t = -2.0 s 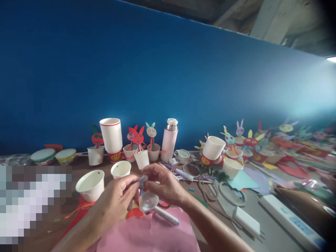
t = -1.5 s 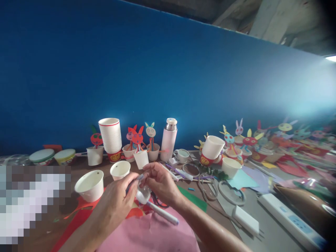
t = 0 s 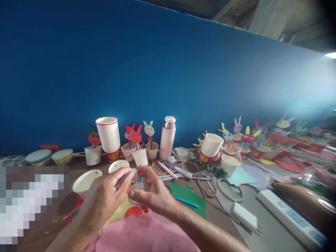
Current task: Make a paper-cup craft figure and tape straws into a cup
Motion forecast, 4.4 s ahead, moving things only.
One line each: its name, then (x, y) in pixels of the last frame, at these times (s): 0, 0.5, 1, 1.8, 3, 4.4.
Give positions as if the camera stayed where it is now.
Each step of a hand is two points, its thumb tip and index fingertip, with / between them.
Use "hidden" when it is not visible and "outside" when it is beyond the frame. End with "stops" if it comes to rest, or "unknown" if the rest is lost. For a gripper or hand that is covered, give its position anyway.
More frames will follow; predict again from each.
light blue straw bundle: (126, 177) (122, 176) (124, 179) (126, 180) (112, 211) (134, 178)
clear tape roll: (138, 191) (136, 188) (136, 188) (141, 201) (147, 199) (146, 193)
left hand: (133, 177)/(134, 175) (130, 174)/(129, 176) (131, 176)/(132, 179) (133, 178)/(132, 180) (137, 183)/(145, 174) (141, 177)/(142, 182)
right hand: (130, 196)/(136, 173) (141, 187)/(135, 181) (140, 184)/(133, 177) (136, 179)/(137, 184) (139, 187)/(134, 184) (141, 176)/(135, 173)

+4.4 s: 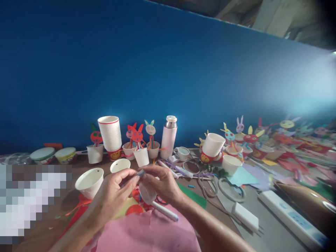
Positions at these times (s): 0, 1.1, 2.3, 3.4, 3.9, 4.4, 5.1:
clear tape roll: (148, 192) (147, 190) (145, 188) hidden hidden hidden (141, 185)
left hand: (143, 176)/(144, 181) (139, 174)/(139, 183) (137, 177)/(143, 173) (138, 173)/(139, 173) (140, 174)/(140, 178) (142, 174)/(141, 179) (140, 174)/(139, 180)
right hand: (142, 175)/(137, 172) (141, 175)/(142, 178) (144, 173)/(144, 168) (139, 181)/(140, 176) (139, 180)/(140, 177) (142, 180)/(139, 175) (138, 193)/(135, 183)

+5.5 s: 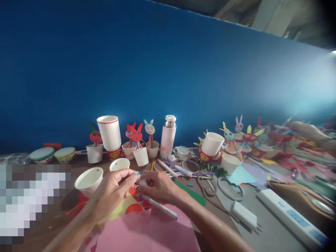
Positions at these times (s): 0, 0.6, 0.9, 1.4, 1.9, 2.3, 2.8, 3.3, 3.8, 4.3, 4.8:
light blue straw bundle: (132, 177) (131, 178) (130, 179) (130, 174) (132, 177) (125, 189) (112, 210) (134, 178) stops
clear tape roll: (143, 183) (142, 198) (141, 198) (140, 192) (146, 198) (147, 196) (147, 194) (147, 195) (145, 193) stops
left hand: (139, 174)/(138, 183) (137, 173)/(136, 180) (136, 173)/(135, 184) (133, 171)/(132, 183) (135, 173)/(135, 170) (136, 175)/(138, 170) (137, 179)/(143, 172) (141, 178)/(142, 180) (137, 176)/(135, 185) (136, 174)/(134, 185) (137, 175)/(131, 188)
right hand: (139, 188)/(137, 182) (139, 182)/(134, 189) (139, 180)/(135, 189) (138, 183)/(134, 182) (135, 181)/(137, 187) (135, 181)/(136, 181) (136, 183)/(134, 178) (141, 177)/(140, 179) (139, 179)/(136, 177) (140, 180)/(138, 183) (142, 178)/(140, 180)

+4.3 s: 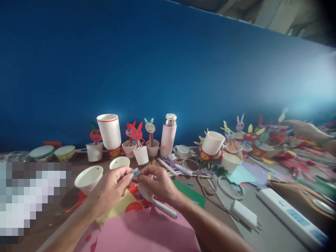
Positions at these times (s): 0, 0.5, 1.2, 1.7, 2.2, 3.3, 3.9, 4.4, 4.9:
light blue straw bundle: (132, 174) (134, 175) (116, 201) (133, 174) hidden (114, 203) (131, 187) (114, 207) (115, 207)
clear tape roll: (145, 192) (145, 190) (145, 188) (141, 186) (138, 180) (146, 178) (150, 179) (148, 182) (151, 172)
left hand: (137, 173)/(134, 183) (137, 174)/(131, 186) (139, 175)/(139, 182) (140, 173)/(141, 175) unknown
right hand: (140, 178)/(138, 182) (142, 176)/(140, 179) (142, 176)/(137, 174) (141, 175)/(138, 165) (140, 175)/(142, 177) (140, 179)/(143, 177) (141, 182)/(145, 181) (141, 186)/(143, 183) (152, 172)/(148, 172)

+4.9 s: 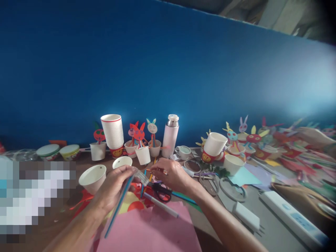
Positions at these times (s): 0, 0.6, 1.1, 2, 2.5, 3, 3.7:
light blue straw bundle: (119, 206) (126, 205) (127, 206) (134, 201) (141, 198) (143, 202) (143, 202)
clear tape roll: (153, 172) (165, 176) stops
black-handled scissors: (159, 190) (158, 188) (166, 190) (156, 200) (150, 204) stops
left hand: (139, 170)/(138, 171) (139, 172)/(138, 170) (136, 171)/(136, 169) (131, 170)/(132, 165) (135, 173)/(134, 168) (137, 175)/(138, 170) (138, 176)/(140, 173)
right hand: (155, 172)/(150, 172) (162, 192)/(159, 183) (173, 194)/(169, 192) (163, 212)/(162, 213) (146, 219)/(150, 213) (145, 214)/(151, 209) (145, 214)/(151, 210)

